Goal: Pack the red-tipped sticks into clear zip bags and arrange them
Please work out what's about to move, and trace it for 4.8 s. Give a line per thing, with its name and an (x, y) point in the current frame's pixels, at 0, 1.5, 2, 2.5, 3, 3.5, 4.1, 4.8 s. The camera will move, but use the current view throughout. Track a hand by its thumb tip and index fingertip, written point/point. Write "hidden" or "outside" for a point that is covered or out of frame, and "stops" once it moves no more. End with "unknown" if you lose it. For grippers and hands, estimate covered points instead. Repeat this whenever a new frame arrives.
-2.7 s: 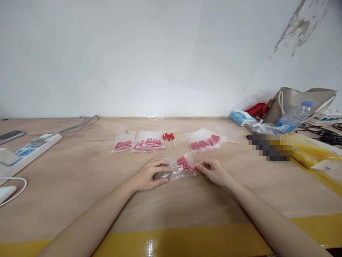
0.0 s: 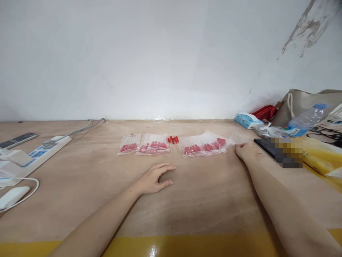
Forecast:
red-tipped stick: hidden hidden (211, 158) (203, 159) (191, 169) (186, 173) (184, 175) (186, 178)
left hand: (172, 183)/(177, 169) (170, 181)/(179, 167) (173, 185)/(179, 172) (174, 185)/(180, 170) (175, 186)/(181, 170) (176, 186)/(181, 167) (173, 182)/(177, 168) (174, 183)/(175, 179)

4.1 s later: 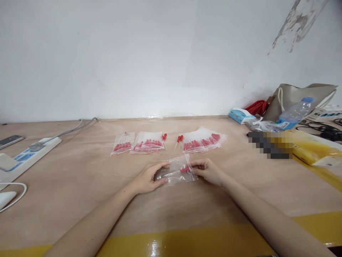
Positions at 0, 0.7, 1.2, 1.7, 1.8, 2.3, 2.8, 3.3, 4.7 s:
red-tipped stick: (181, 142) (181, 142) (182, 140) (184, 139) (184, 138) (205, 154) (188, 167) (178, 171) hidden
red-tipped stick: (177, 143) (177, 143) (177, 143) (177, 143) (177, 143) (177, 143) (177, 143) (177, 143) (198, 143)
left hand: (168, 179)/(171, 165) (169, 180)/(170, 176) (169, 181)/(172, 174) (169, 181)/(173, 174) (169, 181)/(173, 173) (169, 181)/(173, 168) (169, 180)/(174, 167) (169, 180)/(174, 167) (169, 181)/(174, 170)
right hand: (190, 171)/(186, 170) (192, 144)/(189, 142) (177, 141)/(177, 137) unknown

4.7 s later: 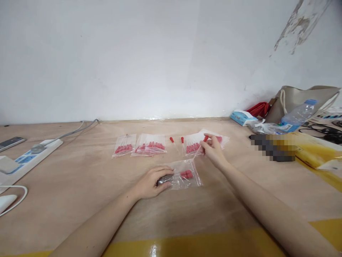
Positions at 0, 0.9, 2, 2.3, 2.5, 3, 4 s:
red-tipped stick: (201, 147) (204, 162) hidden hidden hidden hidden hidden
red-tipped stick: (183, 144) (183, 144) (183, 144) (182, 142) (202, 146) (195, 161) hidden
left hand: (171, 184)/(176, 173) (171, 183)/(175, 170) (170, 183)/(171, 178) (171, 185)/(175, 176) (171, 184)/(176, 174) (171, 183)/(175, 168) (171, 185)/(177, 174)
right hand: (199, 141)/(202, 135) (204, 157)/(208, 156) (180, 142)/(180, 141) (183, 136)/(183, 131) (202, 140)/(206, 131) (201, 157)/(204, 156) (173, 144)/(174, 141)

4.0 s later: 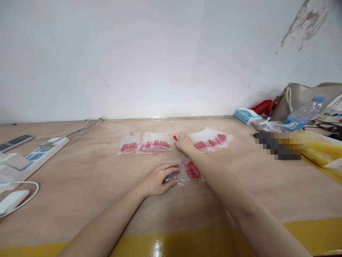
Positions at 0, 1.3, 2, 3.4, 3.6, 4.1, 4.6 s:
clear zip bag: (186, 172) (187, 169) (186, 169) (182, 164) (181, 159) (181, 157) (180, 152)
red-tipped stick: (177, 141) (184, 163) hidden hidden hidden hidden hidden
left hand: (176, 182)/(182, 171) (176, 180)/(182, 167) (175, 180)/(182, 167) (183, 180)/(183, 165) (178, 172)/(182, 167) (176, 173)/(179, 165) (172, 168)/(174, 162)
right hand: (176, 142)/(178, 139) (195, 162)/(196, 161) (192, 162)/(192, 165) (194, 172)/(189, 167) (195, 170)/(188, 166) (193, 172)/(186, 163) (193, 161)/(188, 161)

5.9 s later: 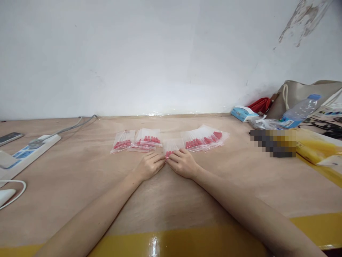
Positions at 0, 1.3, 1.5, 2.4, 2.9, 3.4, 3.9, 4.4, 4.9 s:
clear zip bag: (174, 148) (173, 144) (176, 139) (190, 141) stops
clear zip bag of red-tipped sticks: (151, 137) (151, 137) (150, 137) (169, 146) stops
left hand: (165, 161)/(166, 163) (151, 146)/(154, 140) (148, 144)/(150, 144) (166, 156)/(167, 154) (163, 157)/(165, 157) (161, 157)/(162, 159) (171, 160)/(172, 161) (163, 159)/(165, 159) (160, 156)/(163, 156)
right hand: (169, 160)/(170, 162) (176, 154)/(169, 148) (178, 148)/(171, 141) (184, 158)/(180, 154) (183, 154)/(182, 156) (185, 153)/(186, 158) (176, 158)/(178, 161) (181, 156)/(179, 159) (184, 153)/(181, 157)

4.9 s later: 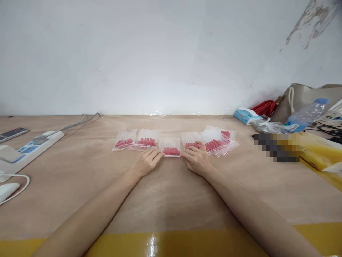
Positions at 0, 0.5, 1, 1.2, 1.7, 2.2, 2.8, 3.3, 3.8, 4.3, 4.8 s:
clear zip bag of red-tipped sticks: (170, 147) (173, 146) (193, 140) stops
clear zip bag of red-tipped sticks: (146, 138) (146, 138) (151, 140) (160, 145) (166, 145) (167, 146) (169, 146) (167, 148) (166, 149) (170, 148) (171, 146)
left hand: (161, 155)/(164, 155) (160, 154)/(163, 146) (152, 151)/(154, 144) (161, 158)/(165, 149) (166, 157)/(170, 154) (165, 160)/(168, 154) (161, 155)/(163, 156) (171, 160)/(172, 161) (164, 159)/(167, 159) (156, 154)/(159, 156) (160, 158)/(161, 148)
right hand: (185, 154)/(182, 157) (186, 152)/(180, 152) (211, 147)/(204, 147) (205, 148)/(198, 146) (181, 158)/(179, 156) (181, 154)/(179, 156) (183, 153)/(183, 157) (175, 158)/(177, 162) (178, 157)/(178, 160) (184, 154)/(183, 158) (182, 153)/(174, 150)

